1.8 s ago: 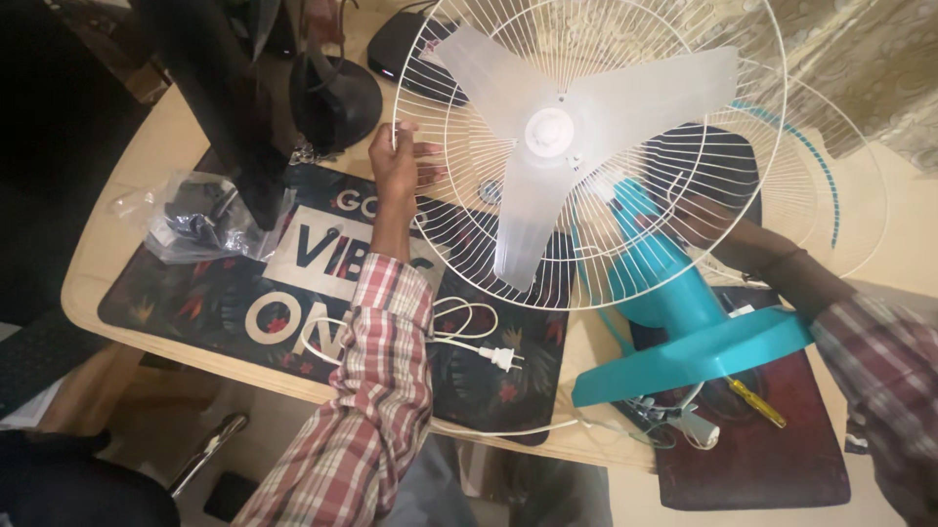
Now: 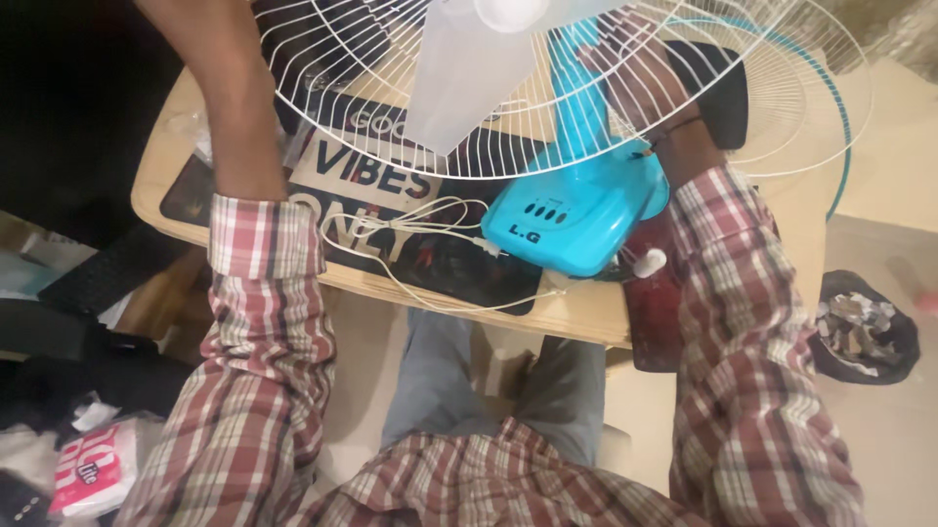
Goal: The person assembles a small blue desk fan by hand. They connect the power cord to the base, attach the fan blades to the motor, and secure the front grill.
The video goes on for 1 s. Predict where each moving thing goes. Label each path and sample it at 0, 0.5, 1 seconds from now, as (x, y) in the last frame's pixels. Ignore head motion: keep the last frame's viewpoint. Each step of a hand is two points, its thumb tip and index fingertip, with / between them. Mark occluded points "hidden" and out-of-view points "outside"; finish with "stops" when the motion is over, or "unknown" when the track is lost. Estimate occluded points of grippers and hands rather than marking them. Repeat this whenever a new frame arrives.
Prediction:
blue desk fan with white rear grill: (550, 95) (555, 107) (573, 113)
translucent three-blade propeller: (506, 21) (534, 34) (563, 55)
white blade locking cap: (509, 7) (535, 37) (567, 70)
right hand: (580, 95)/(570, 68) (571, 103)/(570, 84) (805, 56)/(800, 52)

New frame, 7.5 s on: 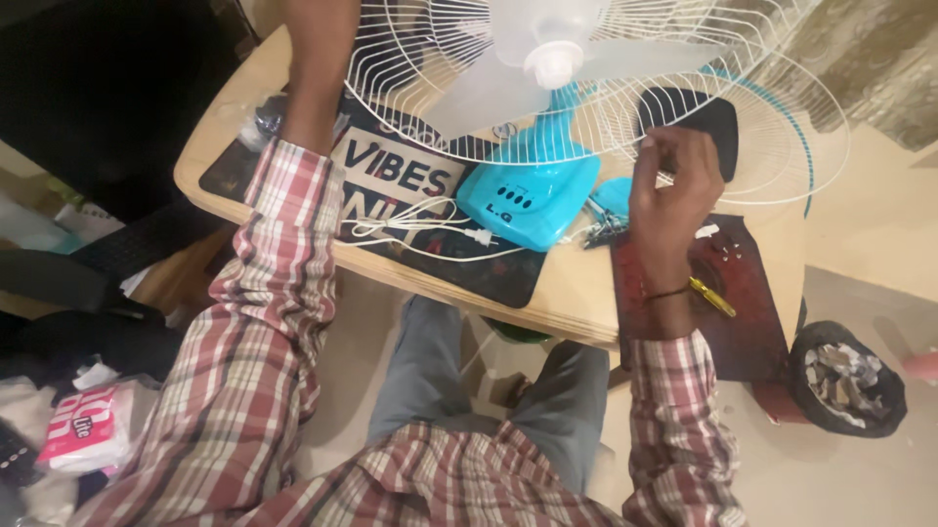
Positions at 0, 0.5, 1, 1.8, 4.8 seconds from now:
blue desk fan with white rear grill: hidden (531, 80) (537, 71) (536, 46) (550, 27)
translucent three-blade propeller: hidden (547, 38) (548, 32) outside outside
white blade locking cap: hidden hidden (553, 52) outside outside
right hand: (645, 144)/(648, 133) (528, 72)/(595, 17) (527, 75)/(596, 39) (533, 32)/outside outside

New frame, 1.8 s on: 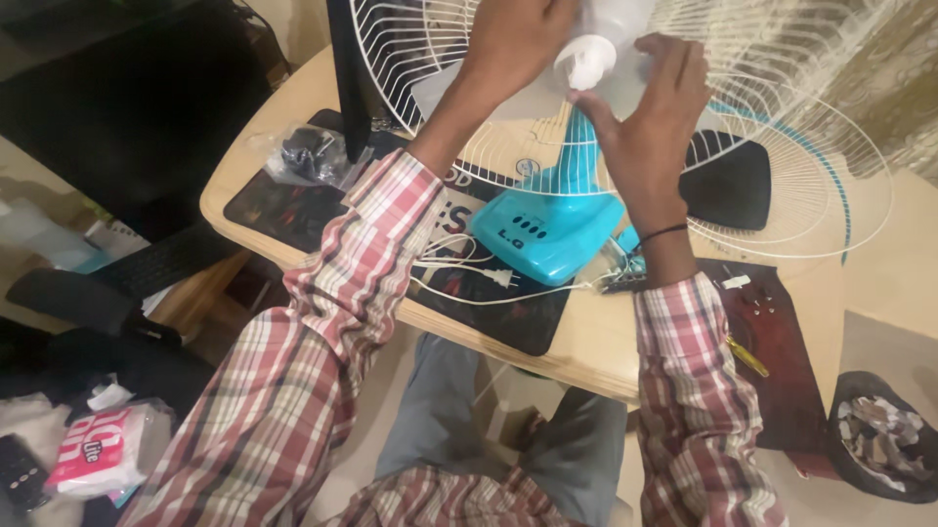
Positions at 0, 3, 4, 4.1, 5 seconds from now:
blue desk fan with white rear grill: (572, 110) (586, 90) (582, 86) (584, 87) (588, 81)
translucent three-blade propeller: (586, 51) (582, 26) (592, 24) (594, 24) (621, 22)
white blade locking cap: (586, 62) (588, 43) (605, 44) (607, 42) (645, 49)
left hand: outside/(564, 4) (501, 21)/(522, 7) (518, 16)/outside (520, 16)/(542, 0) (595, 16)/outside
right hand: (570, 98)/(642, 54) outside (589, 68)/(630, 79) (590, 68)/(627, 83) (631, 60)/(699, 47)

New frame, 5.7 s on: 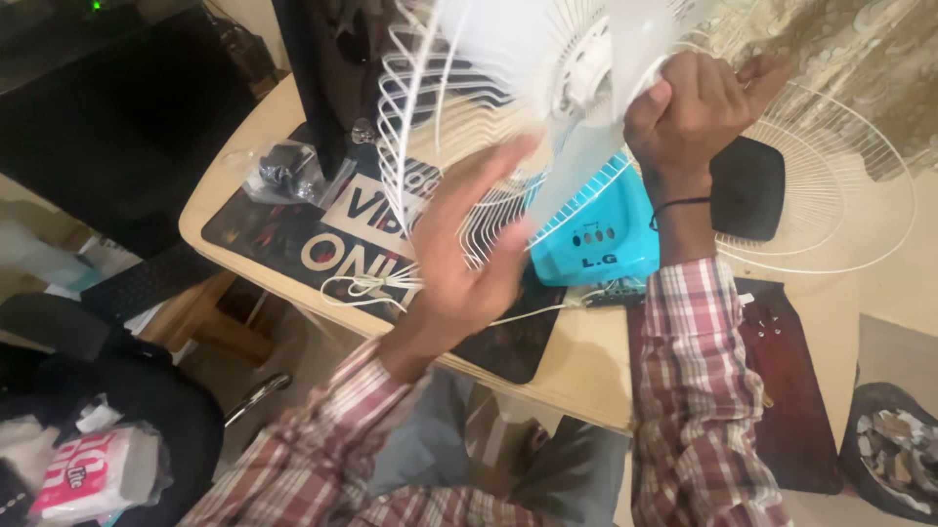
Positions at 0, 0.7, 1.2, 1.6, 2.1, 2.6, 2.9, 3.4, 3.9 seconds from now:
blue desk fan with white rear grill: (564, 124) (560, 141) (572, 138) (580, 144) (589, 152) (590, 149) (591, 151) stops
translucent three-blade propeller: (627, 81) (636, 112) (652, 115) (653, 114) (674, 127) (684, 106) (685, 109) (672, 127) (662, 131)
white blade locking cap: (663, 73) (668, 98) (687, 118) (683, 133) (707, 118) (708, 130) (708, 128) (696, 142) (689, 143)
left hand: (520, 223)/(503, 155) (436, 23)/outside outside (513, 20)/outside (507, 10)/outside (506, 22)/(509, 6) (502, 15)/(508, 10) (537, 8)/outside (528, 5)/(505, 24)
right hand: (667, 73)/(673, 95) (688, 101)/(675, 111) (692, 124)/(693, 129) (673, 144)/(692, 120) (737, 107)/(692, 153) (730, 120)/(695, 128) (722, 134)/(709, 121) (695, 143)/(710, 118) (680, 151)/(707, 120)

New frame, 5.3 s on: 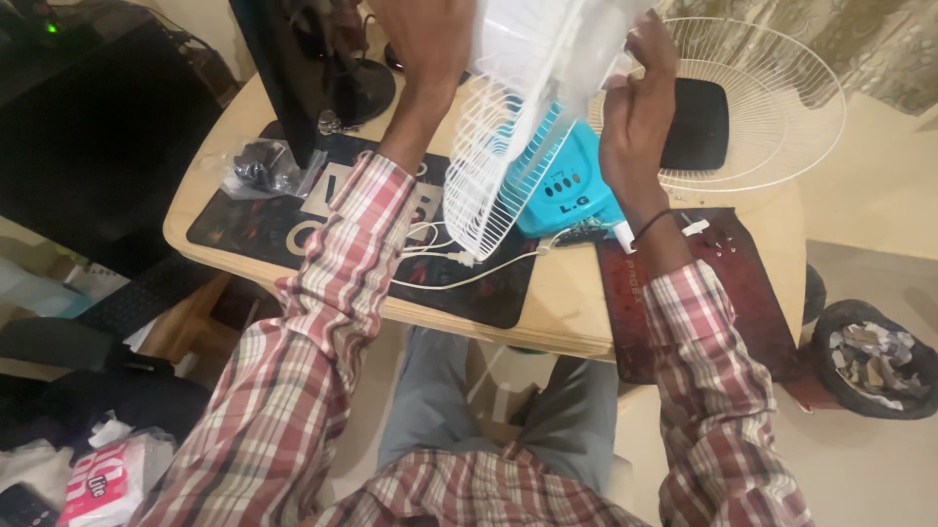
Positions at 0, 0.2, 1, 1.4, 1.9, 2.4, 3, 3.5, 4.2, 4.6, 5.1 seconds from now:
blue desk fan with white rear grill: (535, 102) (534, 99) (540, 106) (546, 103) (540, 109) (534, 115) (535, 97) (488, 87) (484, 58) (487, 55) (497, 67)
translucent three-blade propeller: (591, 51) (591, 41) (591, 61) (598, 60) (589, 64) (596, 59) (605, 37) (502, 26) outside outside (532, 1)
white blade locking cap: (623, 64) (617, 62) (618, 68) (622, 69) (620, 61) (622, 52) (578, 48) (538, 44) (538, 26) (538, 19) (568, 18)
right hand: (621, 77)/(636, 29) (614, 77)/(629, 27) (618, 70)/(622, 61) (640, 68)/(622, 82) (623, 65)/(628, 47) (626, 52)/(624, 47) (626, 51)/(624, 55) (535, 68)/(562, 28) (521, 28)/(563, 34) (540, 13)/(561, 28) (581, 12)/(571, 34)

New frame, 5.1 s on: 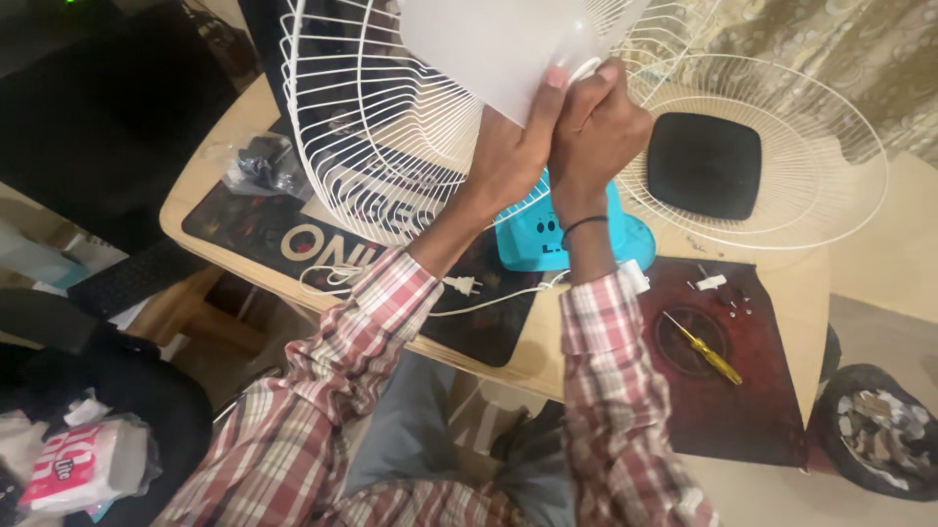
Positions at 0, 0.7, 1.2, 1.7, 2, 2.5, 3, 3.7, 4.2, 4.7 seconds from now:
blue desk fan with white rear grill: (498, 117) (527, 120) (510, 110) (509, 99) (511, 103) (515, 120) (515, 119) (508, 122) (510, 129) (514, 129)
translucent three-blade propeller: (542, 51) (573, 71) (562, 60) (553, 43) (551, 54) (559, 76) (567, 75) (560, 88) (560, 98) (565, 99)
white blade locking cap: (585, 70) (609, 101) (595, 96) (593, 67) (593, 72) (593, 107) (605, 107) (592, 120) (599, 122) (599, 130)
left hand: (555, 78)/(565, 73) (585, 98)/(592, 84) (579, 80)/(585, 79) (563, 72)/(573, 67) (565, 82)/(574, 73) (571, 99)/(577, 84) (579, 105)/(584, 117) (568, 113)/(578, 85) (569, 127)/(580, 101) (571, 124)/(576, 97)
right hand: (599, 68)/(586, 86) (611, 110)/(654, 85) (561, 112)/(626, 98) (595, 66)/(601, 86) (609, 65)/(586, 96) (593, 123)/(644, 99) (583, 113)/(618, 111) (653, 143)/(631, 170) (604, 126)/(608, 138) (627, 152)/(657, 134)

